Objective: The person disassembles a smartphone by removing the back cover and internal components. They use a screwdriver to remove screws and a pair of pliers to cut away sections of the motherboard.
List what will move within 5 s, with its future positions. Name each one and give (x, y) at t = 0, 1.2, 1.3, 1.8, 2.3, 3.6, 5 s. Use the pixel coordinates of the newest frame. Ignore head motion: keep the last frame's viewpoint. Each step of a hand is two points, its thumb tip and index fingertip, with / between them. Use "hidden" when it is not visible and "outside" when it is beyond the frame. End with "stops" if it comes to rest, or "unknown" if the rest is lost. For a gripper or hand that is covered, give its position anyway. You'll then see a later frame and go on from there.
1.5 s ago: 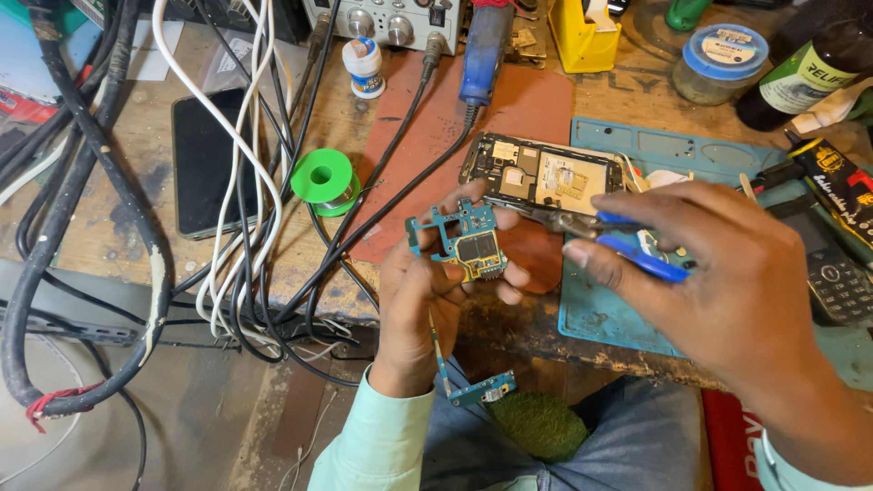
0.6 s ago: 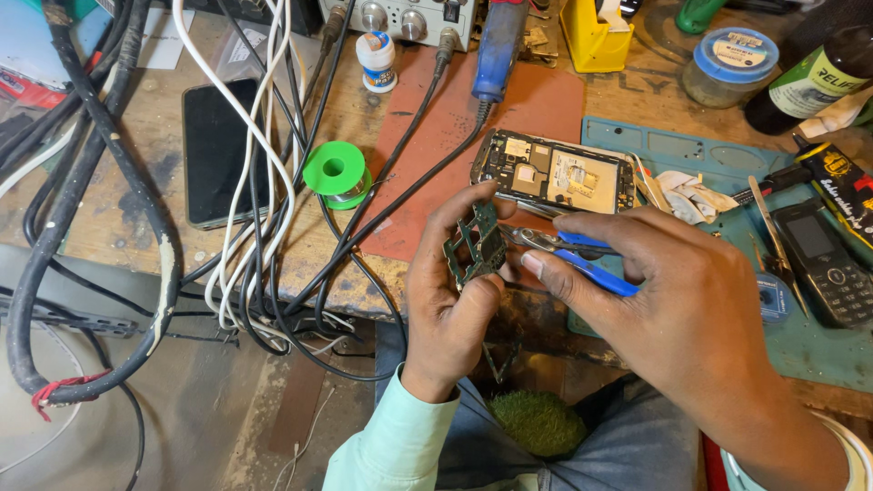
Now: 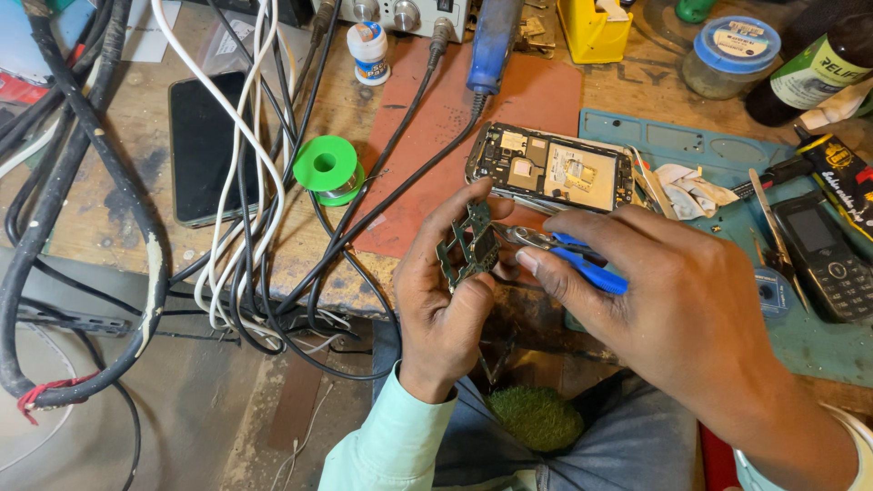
green smartphone motherboard: (471, 245) (469, 244) (472, 242) (476, 253) (497, 215) (483, 276) (487, 300)
blue-handled cutting pliers: (557, 248) (570, 243) (570, 243) (571, 253) (600, 245) (602, 322) (699, 288)
left hand: (485, 273)/(476, 185) (437, 272)/(477, 186) (427, 274)/(478, 187) (429, 267)/(491, 203) (449, 262)/(426, 151) (518, 320)/(476, 203) (500, 352)/(493, 215)
right hand: (532, 269)/(557, 227) (548, 271)/(566, 207) (549, 271)/(568, 208) (557, 275)/(573, 222) (581, 273)/(588, 229) (585, 349)/(604, 282) (650, 330)/(627, 265)

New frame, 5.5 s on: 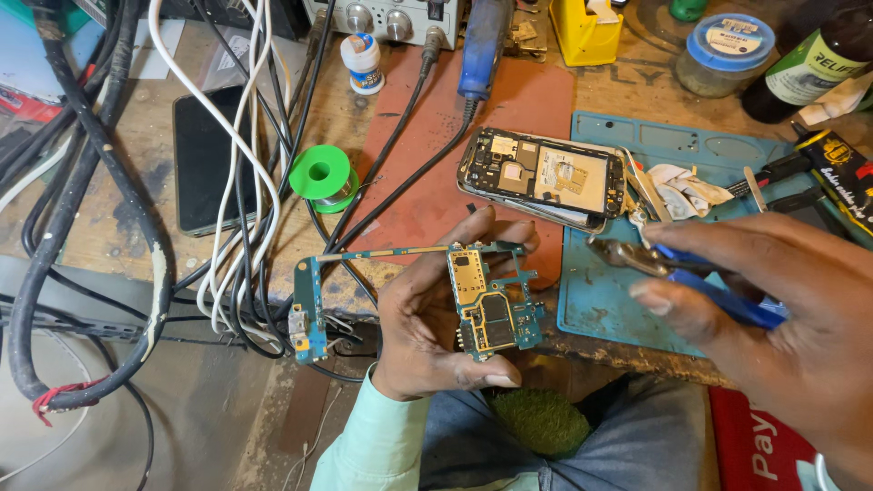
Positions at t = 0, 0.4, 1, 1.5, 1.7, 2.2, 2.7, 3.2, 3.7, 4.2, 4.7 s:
green smartphone motherboard: (488, 299) (479, 279) (481, 276) (487, 279) (485, 279) (485, 282) (488, 292) (505, 309) (516, 312) (505, 310) (504, 326)
blue-handled cutting pliers: (664, 263) (649, 191) (606, 312) (594, 309) (595, 310) (590, 310) (597, 321) (612, 335) (618, 345) (613, 346) (634, 370)
left hand: (508, 381)/(482, 210) (514, 345)/(464, 196) (526, 340)/(460, 227) (537, 336)/(470, 233) (537, 338)/(469, 236) (535, 343)/(468, 242) (532, 329)/(477, 236) (537, 341)/(511, 253) (540, 348)/(525, 264) (544, 354)/(510, 255) (513, 409)/(507, 257)
right hand: (646, 296)/(664, 228) (630, 207)/(667, 162) (587, 338)/(603, 273) (577, 336)/(595, 273) (575, 337)/(597, 275) (572, 339)/(592, 274) (576, 347)/(590, 289) (599, 364)/(606, 303) (610, 374)/(617, 305) (601, 376)/(615, 308) (612, 413)/(628, 335)

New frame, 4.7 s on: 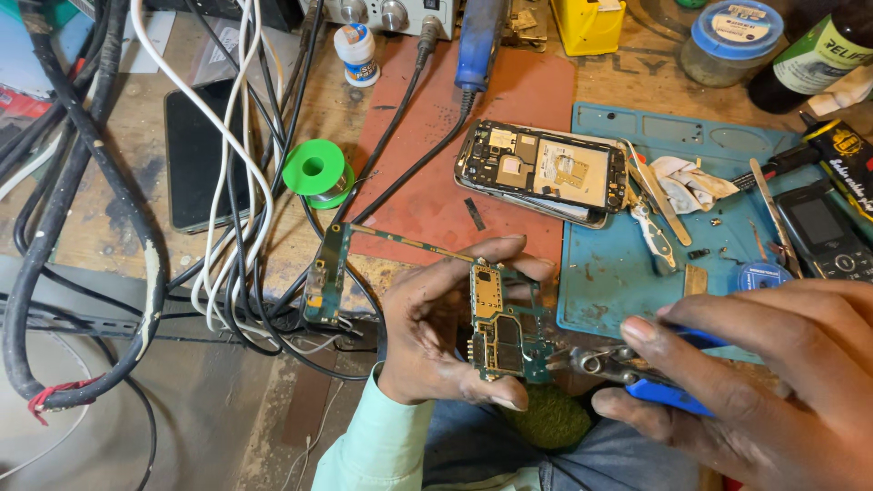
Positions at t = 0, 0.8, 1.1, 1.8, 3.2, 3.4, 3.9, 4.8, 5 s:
green smartphone motherboard: (502, 323) (511, 338) (518, 342) (510, 285) (514, 290) (511, 290) (519, 292) (491, 249) (488, 246)
blue-handled cutting pliers: (634, 368) (598, 374) (596, 372) (564, 322) (553, 305) (553, 306) (559, 309) (550, 310) (546, 303)
left hand: (511, 407)/(506, 253) (501, 414)/(540, 276) (504, 385)/(566, 292) (482, 248)/(558, 249) (501, 288)/(508, 246) (498, 283)/(508, 249) (488, 267)/(511, 256) (468, 241)/(515, 202) (471, 244)/(510, 197)
right hand: (611, 411)/(628, 333) (585, 422)/(592, 341) (590, 406)/(589, 341) (544, 345)/(565, 288) (542, 338)/(545, 275) (541, 338)/(545, 277) (550, 336)/(555, 278) (534, 331)/(554, 264) (529, 327)/(552, 260)

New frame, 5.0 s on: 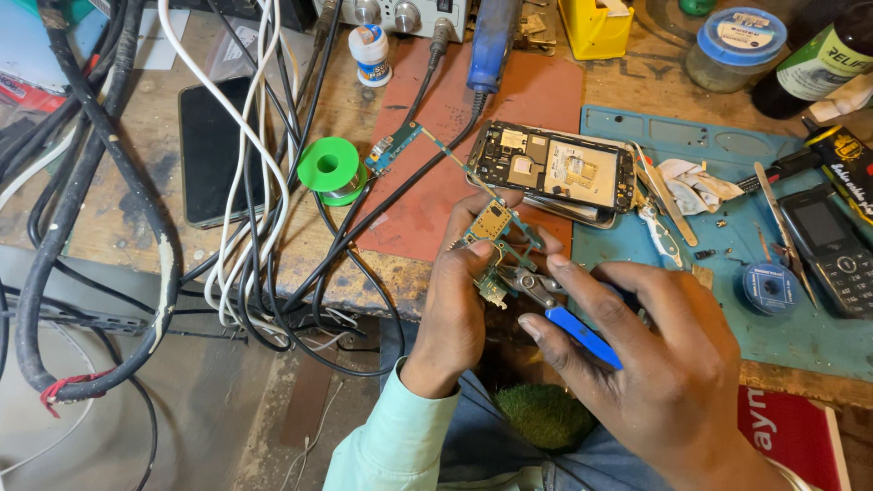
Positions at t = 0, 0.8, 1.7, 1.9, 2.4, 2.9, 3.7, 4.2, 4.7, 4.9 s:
green smartphone motherboard: (495, 245) (492, 242) (495, 255) (492, 250) (486, 246) (511, 265) (515, 273) (519, 286) stops
blue-handled cutting pliers: (554, 301) (556, 293) (597, 278) (599, 272) (654, 196) (569, 288) (564, 291) (565, 304) stops
left hand: (480, 243)/(517, 197) (486, 248)/(503, 193) (478, 257)/(518, 216) (475, 247)/(516, 210) (468, 241)/(510, 207) (472, 215)/(558, 239) (496, 218)/(569, 262) (496, 236)/(567, 270) (500, 237)/(563, 276) (498, 236)/(561, 277)
right hand: (537, 325)/(561, 259) (544, 314)/(562, 254) (592, 291)/(581, 261) (592, 288)/(599, 248) (628, 222)/(663, 180) (559, 305)/(559, 254) (567, 310)/(562, 270) (561, 328)/(564, 277) stops

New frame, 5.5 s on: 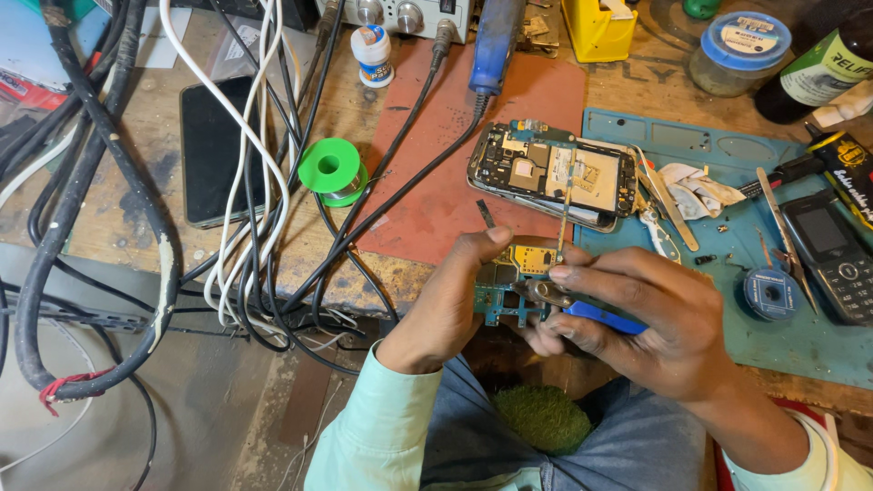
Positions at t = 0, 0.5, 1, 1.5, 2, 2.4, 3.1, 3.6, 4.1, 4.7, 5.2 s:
green smartphone motherboard: (516, 280) (501, 251) (497, 236) (494, 245) (485, 260) (478, 269) (460, 257) (460, 259) (462, 258) (472, 256) (480, 250)
blue-handled cutting pliers: (570, 300) (587, 286) (559, 280) (557, 285) (542, 303) (544, 315) (551, 311) (528, 292) (522, 288) (538, 286) (545, 278)
left hand: (496, 232)/(571, 258) (488, 243)/(543, 188) (493, 246)/(498, 174) (503, 267)/(477, 171) (505, 311)/(463, 187) (464, 290)/(501, 196) (426, 260)/(482, 189) (440, 261)/(478, 184) (449, 265)/(481, 185) (457, 262)/(503, 188) (458, 254)/(513, 188)
right hand: (558, 324)/(563, 272) (569, 311)/(583, 252) (543, 303)/(568, 251) (543, 304)/(560, 259) (539, 321)/(549, 275) (535, 335)/(548, 289) (546, 338)/(549, 280) (514, 321)/(526, 260) (507, 314)/(522, 260) (529, 310)/(535, 269) (531, 299)/(550, 251)

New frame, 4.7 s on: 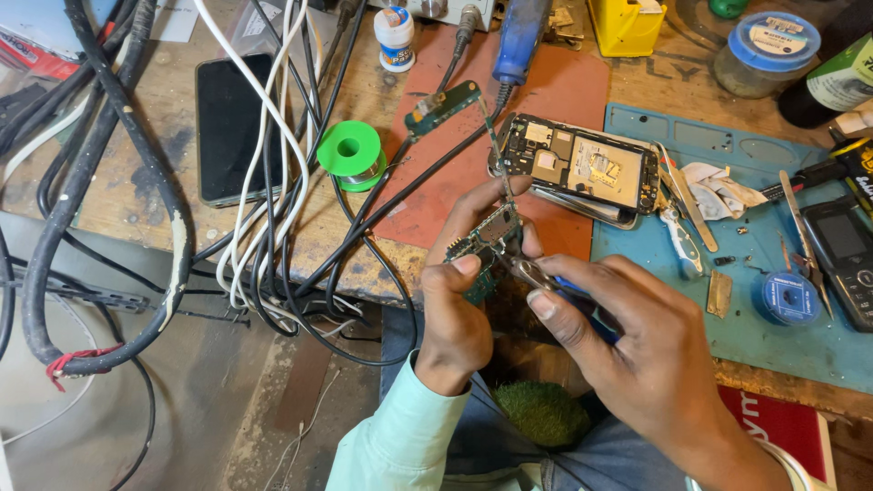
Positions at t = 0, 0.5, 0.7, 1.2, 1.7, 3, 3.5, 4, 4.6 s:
blue-handled cutting pliers: (550, 281) (558, 274) (552, 272) (559, 268) (557, 269) (568, 256) (557, 255) (560, 256) (564, 255)
left hand: (471, 254)/(519, 181) (471, 246)/(528, 182) (467, 248)/(524, 184) (470, 252)/(521, 183) (468, 251)/(518, 183) (475, 234)/(542, 195) (477, 238)/(540, 190) (490, 250)/(539, 192) (485, 245)/(549, 200)
right hand: (540, 305)/(547, 264) (542, 294)/(564, 246) (535, 296)/(554, 238) (545, 288)/(557, 232) (544, 289)/(560, 232) (560, 282)/(555, 233) (547, 273)/(548, 217) (550, 275)/(555, 223) (567, 274)/(557, 245)

